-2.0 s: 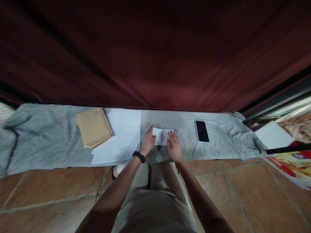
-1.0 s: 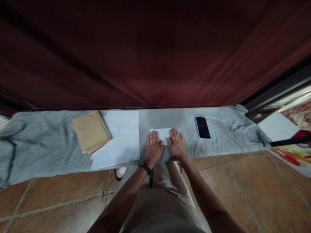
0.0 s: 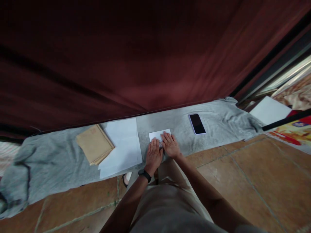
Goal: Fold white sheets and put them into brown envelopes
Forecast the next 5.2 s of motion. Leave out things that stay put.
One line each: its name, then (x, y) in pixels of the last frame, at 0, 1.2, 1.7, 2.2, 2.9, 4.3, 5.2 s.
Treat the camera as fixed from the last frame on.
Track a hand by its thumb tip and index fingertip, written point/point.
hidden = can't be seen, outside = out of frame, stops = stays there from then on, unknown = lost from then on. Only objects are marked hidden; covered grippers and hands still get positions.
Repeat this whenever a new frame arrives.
folded white sheet: (160, 137) (159, 134) (165, 143) (160, 143) stops
brown envelope: (94, 143) (94, 143) (94, 143) (94, 143) (93, 142) (78, 151) (127, 151)
left hand: (161, 150)/(158, 140) (157, 142)/(155, 135) (154, 143)/(153, 139) (151, 141)/(152, 135) (99, 163)/(101, 158) (77, 155)/(73, 168) (138, 161)/(138, 163)
right hand: (162, 143)/(161, 135) (168, 134)/(165, 133) (153, 155)/(153, 148) (164, 148)/(163, 141) (167, 148)/(165, 140) (167, 148)/(165, 139) (142, 151)/(141, 153)

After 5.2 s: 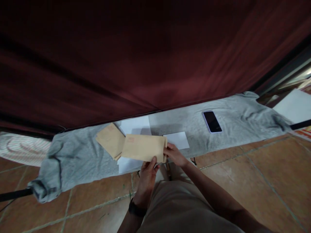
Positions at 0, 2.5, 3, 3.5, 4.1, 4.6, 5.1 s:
brown envelope: (144, 148) (167, 166) (154, 154) (151, 150) (146, 149) stops
left hand: (155, 159)/(155, 160) (163, 174)/(171, 160) (151, 163)/(156, 146) (150, 158)/(150, 141) (147, 157)/(145, 140) stops

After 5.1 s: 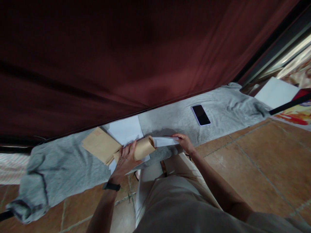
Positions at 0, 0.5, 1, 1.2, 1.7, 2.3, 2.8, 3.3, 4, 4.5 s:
folded white sheet: (166, 141) (162, 143) (161, 143) (160, 141) (160, 140) hidden hidden hidden hidden hidden
brown envelope: (136, 150) (137, 151) (141, 149) (142, 150) (145, 150) (146, 149) (146, 148) (149, 142) (154, 135) (160, 131)
left hand: (140, 159)/(135, 141) (140, 159)/(137, 141) (144, 158)/(141, 140) (146, 159)/(142, 140) (151, 160)/(146, 141) (151, 159)/(147, 140) (152, 158)/(149, 140) (151, 152)/(149, 136) (166, 148)/(162, 146) (158, 144)/(158, 140)
right hand: (174, 139)/(171, 138) (172, 140)/(166, 140) (163, 143)/(166, 148) (160, 143)/(163, 149) (160, 144)/(161, 148) (161, 145)/(161, 149) (163, 145)/(163, 145) (165, 142)/(164, 144) (170, 141)/(170, 142) (178, 144)/(179, 139)

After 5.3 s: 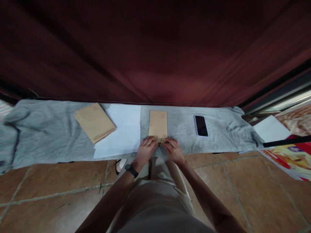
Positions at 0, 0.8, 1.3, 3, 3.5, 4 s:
left hand: (156, 146)/(158, 143) (155, 143)/(157, 141) (154, 145)/(158, 141) (160, 152)/(160, 143) stops
right hand: (166, 147)/(161, 144) (165, 144)/(161, 142) (165, 141)/(164, 141) (156, 140)/(151, 134) (156, 126)/(152, 121) (159, 124)/(156, 119)

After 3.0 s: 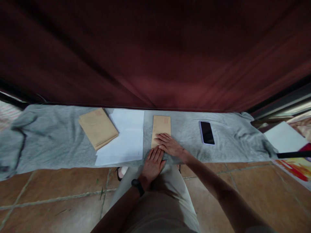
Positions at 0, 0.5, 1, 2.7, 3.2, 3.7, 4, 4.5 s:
brown envelope: (161, 131) (162, 133) (162, 133) (168, 125) (163, 135) stops
left hand: (164, 161)/(164, 151) (164, 161)/(164, 150) (165, 161)/(165, 150) (165, 147)/(165, 140) (156, 151)/(158, 144) (168, 166)/(168, 156) stops
right hand: (159, 147)/(155, 141) (160, 133)/(156, 127) (163, 130)/(160, 125) (171, 148)/(164, 145) (164, 156)/(159, 158) (161, 151)/(156, 144) (162, 138)/(158, 132) (172, 125)/(171, 122)

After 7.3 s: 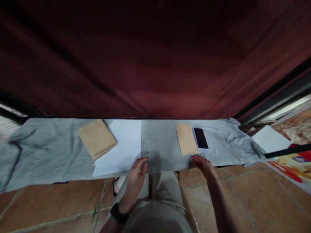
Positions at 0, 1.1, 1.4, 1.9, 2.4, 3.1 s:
flat white sheet: (123, 145) (121, 145) (126, 145) (158, 146) stops
left hand: (146, 164)/(146, 160) (118, 165)/(124, 158) (128, 168)/(135, 160) (139, 167)/(148, 158) (149, 164)/(154, 155) (161, 145)/(160, 137)
right hand: (196, 156)/(195, 157) (134, 165)/(131, 157) (148, 160)/(139, 155) (177, 167)/(169, 159) (176, 167)/(167, 158) (174, 167)/(167, 156)

